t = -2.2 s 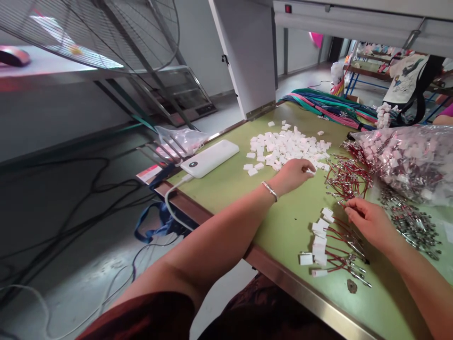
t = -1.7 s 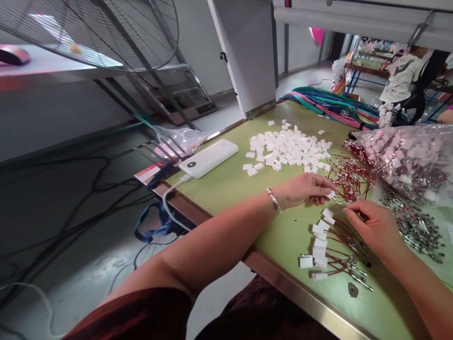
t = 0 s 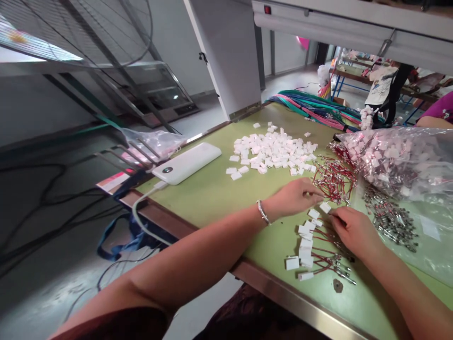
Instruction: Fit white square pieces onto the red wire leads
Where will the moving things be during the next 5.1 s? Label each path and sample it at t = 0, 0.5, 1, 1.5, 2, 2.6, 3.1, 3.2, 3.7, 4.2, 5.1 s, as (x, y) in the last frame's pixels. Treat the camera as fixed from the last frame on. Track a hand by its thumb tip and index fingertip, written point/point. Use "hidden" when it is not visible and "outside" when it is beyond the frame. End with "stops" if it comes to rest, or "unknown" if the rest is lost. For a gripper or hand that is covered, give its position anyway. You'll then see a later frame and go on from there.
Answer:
white square piece: (325, 207) (316, 224) stops
red wire lead: (335, 217) (329, 237) stops
red wire lead: hidden hidden hidden hidden (331, 180) (343, 192) (346, 203) (349, 203) (352, 198) (352, 198) (346, 205)
left hand: (322, 201)/(323, 205) (318, 209)/(315, 215) (333, 188)/(334, 192) (337, 186)/(334, 188) (329, 181)/(334, 184) (346, 192)/(344, 199) (345, 203)/(344, 208) (346, 205)/(346, 209) (338, 198)/(336, 204) (292, 173)/(299, 173) (290, 175)/(291, 176)
right hand: (329, 217)/(327, 220) (351, 208)/(347, 217) (373, 220)/(376, 219) (372, 208)/(373, 211) (381, 209)/(375, 209) (351, 198)/(346, 202) (349, 204)/(352, 215) (349, 204)/(353, 216) (356, 205)/(353, 199) (355, 202)/(353, 208) (349, 207)/(346, 212)

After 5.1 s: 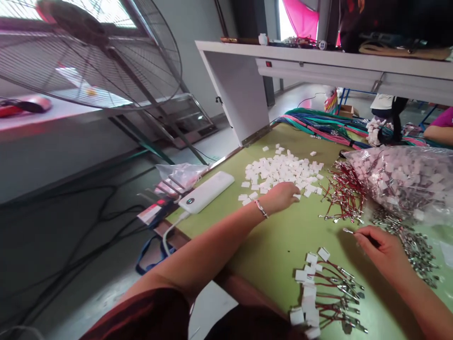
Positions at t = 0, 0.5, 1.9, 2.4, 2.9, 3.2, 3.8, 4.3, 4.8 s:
white square piece: (297, 196) (340, 225) (337, 242) (337, 245) (329, 274) stops
red wire lead: (354, 233) (353, 230) (347, 243) (347, 246) (348, 280) stops
red wire lead: hidden hidden hidden hidden hidden (335, 214) (361, 215) (362, 218) (359, 222)
left hand: (297, 198)/(299, 198) (346, 230)/(344, 226) (341, 249)/(341, 244) (342, 252)/(341, 248) (346, 223)/(337, 217) (330, 217)/(325, 220) (353, 219)/(349, 222) (351, 223)/(357, 229) (353, 229)/(363, 234)
right hand: (357, 236)/(355, 240) (356, 233)/(355, 240) (346, 242)/(351, 256) (344, 246)/(351, 260) (345, 255)/(347, 269) (380, 228)/(379, 237) (367, 222)/(365, 213) (372, 220)/(368, 222) (359, 227)/(353, 224)

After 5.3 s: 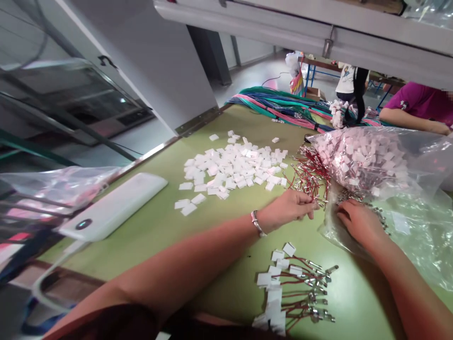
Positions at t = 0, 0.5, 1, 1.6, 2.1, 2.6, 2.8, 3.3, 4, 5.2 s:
red wire lead: (316, 201) (318, 209) (318, 211) (317, 222) (297, 217) stops
red wire lead: hidden hidden hidden hidden (312, 200) (317, 206) (318, 208) (318, 214) (291, 230) (291, 230)
red wire lead: hidden hidden hidden hidden hidden hidden hidden hidden (305, 188) (308, 211)
left hand: (322, 207)/(313, 218) (322, 216)/(314, 224) (318, 217)/(314, 224) (313, 221)/(310, 225) (308, 203)/(307, 210) (319, 210)/(317, 218) (318, 211)/(315, 222) (312, 207)/(318, 211) (304, 187)/(301, 197) (306, 200)/(303, 200)
right hand: (341, 213)/(340, 214) (327, 217)/(324, 219) (327, 218)/(326, 224) (325, 220)/(324, 227) (347, 206)/(346, 210) (330, 213)/(326, 216) (328, 215)/(325, 221) (321, 222)/(319, 230) (350, 203)/(351, 207) (321, 218)/(320, 224)

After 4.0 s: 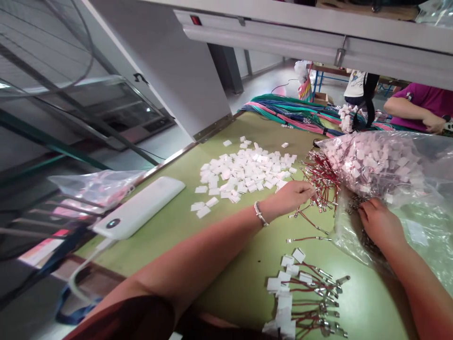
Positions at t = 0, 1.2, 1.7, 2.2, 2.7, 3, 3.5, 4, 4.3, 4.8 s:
red wire lead: (316, 194) (319, 217) (301, 224) (301, 224) (301, 224) hidden hidden hidden hidden hidden
red wire lead: hidden hidden hidden hidden (304, 199) (317, 216) (325, 213) (313, 225) (313, 225) hidden
red wire lead: hidden hidden hidden hidden hidden hidden hidden hidden (314, 189) (324, 209)
left hand: (314, 192)/(310, 203) (316, 205)/(313, 205) (290, 217)/(286, 215) (308, 215)/(297, 209) (309, 190)/(306, 194) (324, 209)/(320, 207) (322, 202)/(325, 184) (316, 196)/(316, 206) (311, 189)/(308, 197) (323, 206)/(320, 217)
right hand: (361, 209)/(362, 213) (331, 224)/(330, 230) (321, 235)/(317, 229) (324, 238)/(316, 235) (323, 237)/(315, 235) (324, 231)/(321, 226) (329, 224)/(325, 227) (354, 209)/(349, 206) (354, 214)/(351, 214) (345, 216)/(341, 214)

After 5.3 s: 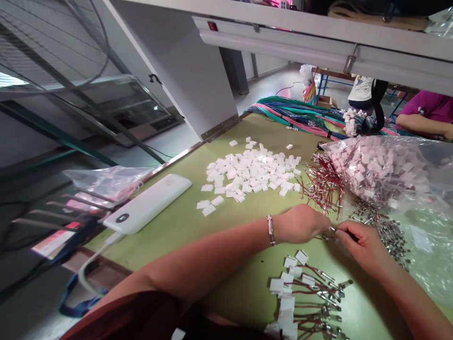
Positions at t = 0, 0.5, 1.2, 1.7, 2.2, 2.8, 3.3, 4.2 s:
red wire lead: (331, 229) (319, 232) (320, 230) hidden hidden hidden hidden hidden
red wire lead: hidden hidden hidden (320, 179) (329, 202) (335, 221) (315, 228) hidden
red wire lead: hidden hidden hidden hidden hidden hidden (333, 204) (334, 221)
left hand: (324, 229)/(322, 237) (326, 203)/(331, 203) (329, 201)/(329, 205) (317, 182)/(322, 177) (332, 202)/(332, 206) (326, 217)/(335, 223) (321, 203)/(331, 201) (339, 220)/(339, 220)
right hand: (337, 231)/(336, 240) (333, 236)/(331, 246) (357, 216)/(354, 216) (357, 214)/(355, 213) (353, 215)/(349, 213) (342, 224)/(340, 232) (354, 216)/(351, 220) (338, 228)/(331, 233)

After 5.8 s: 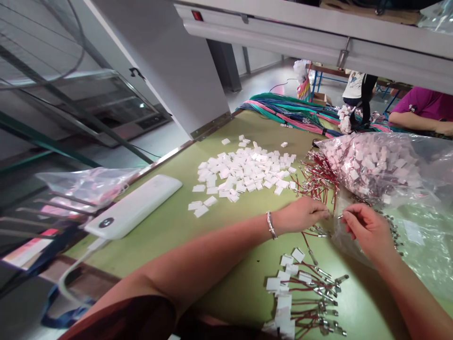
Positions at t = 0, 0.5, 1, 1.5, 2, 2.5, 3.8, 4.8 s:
red wire lead: (331, 214) (329, 220) (320, 224) (311, 224) (311, 224) hidden hidden hidden
red wire lead: hidden hidden hidden (315, 191) (323, 200) (333, 204) (318, 226) hidden
red wire lead: hidden hidden hidden hidden hidden hidden (328, 202) (328, 227)
left hand: (328, 215)/(320, 226) (324, 222)/(318, 229) (324, 206)/(313, 208) (313, 193)/(309, 197) (315, 196)/(314, 201) (322, 203)/(322, 207) (323, 201)/(321, 210) (321, 228)/(321, 232)
right hand: (344, 213)/(344, 217) (332, 225)/(334, 228) (328, 231)/(327, 237) (336, 222)/(334, 229) (342, 215)/(340, 217) (348, 209)/(345, 206) (353, 212)/(352, 214) (332, 228)/(337, 243)

